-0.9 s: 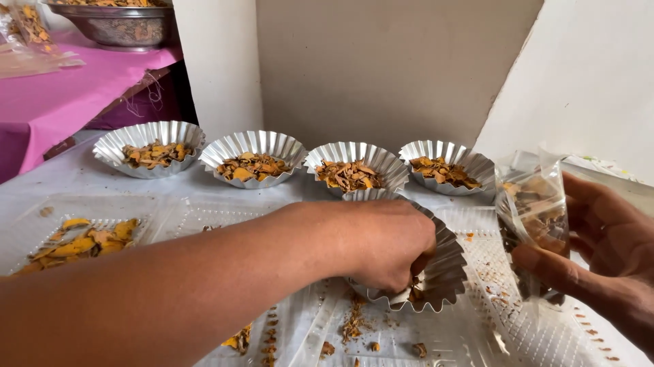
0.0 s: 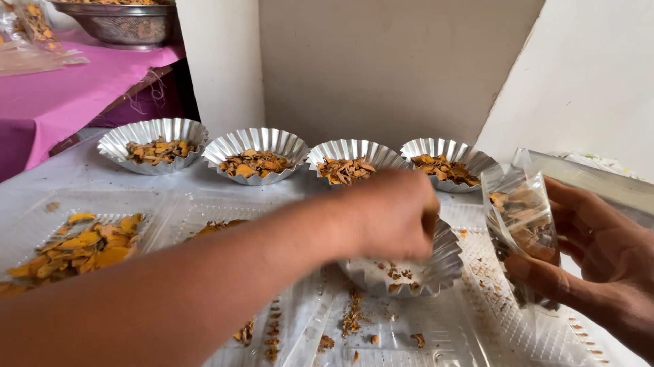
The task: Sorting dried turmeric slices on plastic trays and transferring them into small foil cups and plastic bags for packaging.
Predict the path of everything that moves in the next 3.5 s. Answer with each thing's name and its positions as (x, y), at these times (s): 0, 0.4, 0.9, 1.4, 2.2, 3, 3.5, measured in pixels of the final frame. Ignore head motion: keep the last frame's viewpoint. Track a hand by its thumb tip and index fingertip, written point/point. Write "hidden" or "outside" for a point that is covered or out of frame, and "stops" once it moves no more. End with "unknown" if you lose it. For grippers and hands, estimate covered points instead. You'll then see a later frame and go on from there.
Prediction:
left hand: (422, 251)/(422, 251) (497, 141)/(509, 169) (398, 301)/(385, 256) (360, 258)/(374, 255) (398, 273)/(392, 284) (452, 181)/(440, 183) (573, 199)/(493, 217)
right hand: (514, 269)/(527, 181) (510, 281)/(504, 188) (515, 277)/(523, 184) (511, 283)/(519, 190) (513, 283)/(517, 190) (512, 288)/(510, 192) (517, 281)/(528, 181)

